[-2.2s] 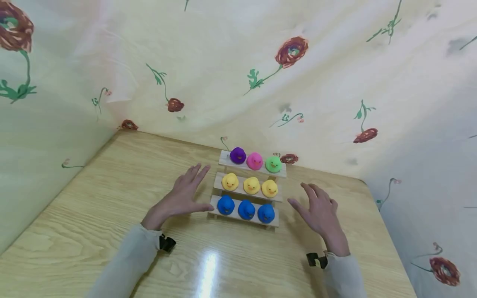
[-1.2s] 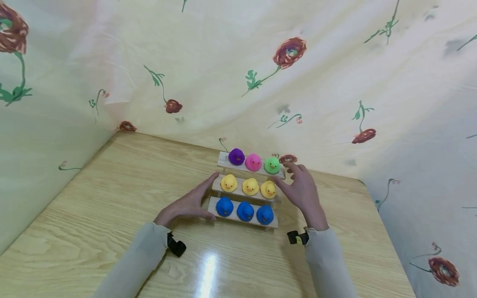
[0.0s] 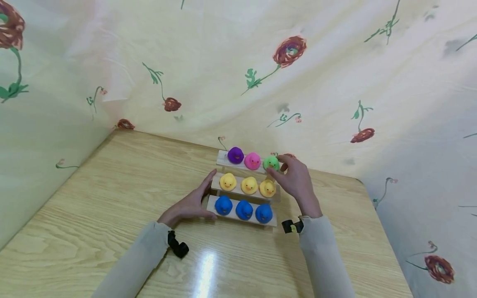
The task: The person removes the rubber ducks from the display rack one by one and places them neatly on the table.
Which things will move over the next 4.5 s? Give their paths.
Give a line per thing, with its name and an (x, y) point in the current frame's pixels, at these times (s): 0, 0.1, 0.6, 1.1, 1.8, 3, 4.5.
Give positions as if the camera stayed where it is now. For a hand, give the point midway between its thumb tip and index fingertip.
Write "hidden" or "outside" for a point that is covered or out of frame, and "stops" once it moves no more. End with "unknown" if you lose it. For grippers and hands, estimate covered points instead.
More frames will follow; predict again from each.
green rubber duck: (271, 164) (272, 164) (279, 164) (293, 167) (297, 179) (287, 194) (286, 196)
right hand: (279, 164) (279, 165) (287, 163) (301, 167) (305, 179) (296, 194) (294, 167)

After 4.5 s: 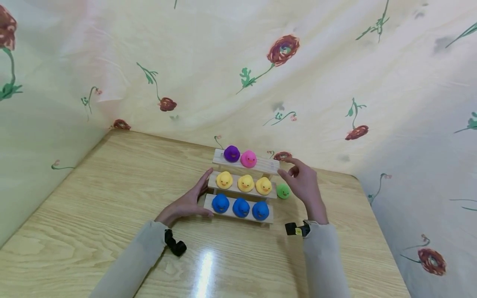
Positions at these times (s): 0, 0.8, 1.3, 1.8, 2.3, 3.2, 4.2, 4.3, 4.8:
pink rubber duck: (249, 159) (249, 159) (249, 159) (248, 160) (250, 160) (259, 161) (275, 165) (277, 165) (287, 167)
right hand: (289, 165) (268, 162) (262, 161) (257, 160) (258, 159) (267, 161) (283, 164) (285, 164) (296, 166)

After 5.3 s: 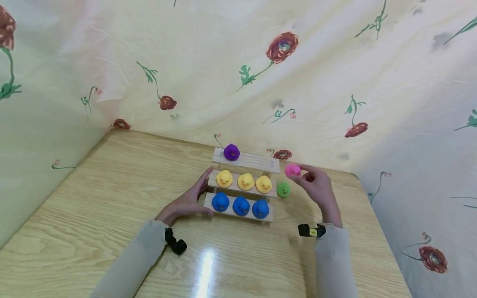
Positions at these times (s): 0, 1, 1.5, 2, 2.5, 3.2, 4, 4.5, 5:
pink rubber duck: (293, 171) (300, 187) (298, 191) stops
right hand: (302, 171) (308, 186) (308, 191) (307, 192) (311, 189) (299, 168) (270, 157) (256, 153) (244, 152)

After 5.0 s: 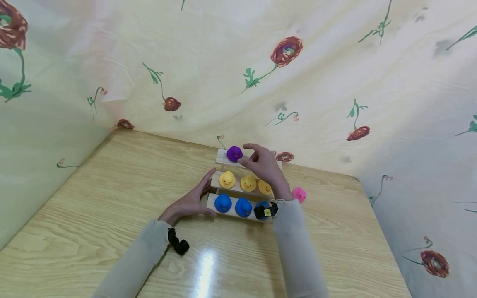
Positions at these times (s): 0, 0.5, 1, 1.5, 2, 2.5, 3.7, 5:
purple rubber duck: (235, 154) (235, 154) (234, 154) (237, 154) (245, 156) (254, 158) (276, 162) (299, 172)
right hand: (247, 154) (242, 154) (242, 153) (245, 153) (253, 155) (263, 157) (285, 161) (309, 172)

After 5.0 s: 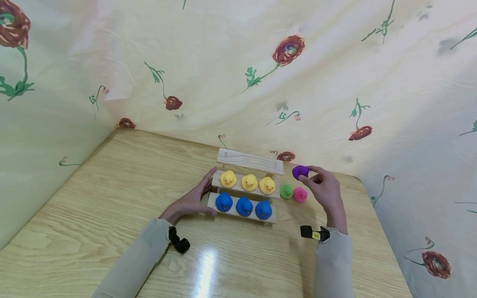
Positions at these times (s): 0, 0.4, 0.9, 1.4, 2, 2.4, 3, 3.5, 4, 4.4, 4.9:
purple rubber duck: (300, 172) (307, 179) (313, 186) (317, 191) (316, 197) stops
right hand: (311, 172) (318, 178) (324, 185) (327, 191) (326, 196) (325, 198) (325, 200) (327, 190) (318, 182) (303, 180) (288, 182)

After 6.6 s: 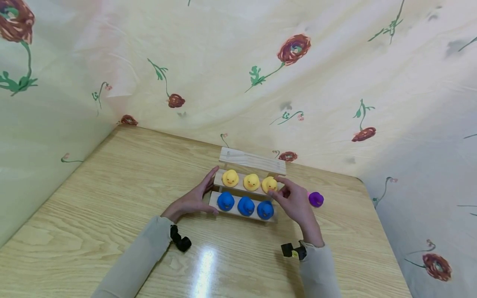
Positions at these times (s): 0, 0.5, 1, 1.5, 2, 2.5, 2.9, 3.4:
yellow rubber duck: (269, 185) (276, 185) (287, 189) (291, 194) (291, 201) (288, 204) stops
right hand: (279, 186) (285, 185) (297, 190) (302, 194) (301, 200) (297, 204) stops

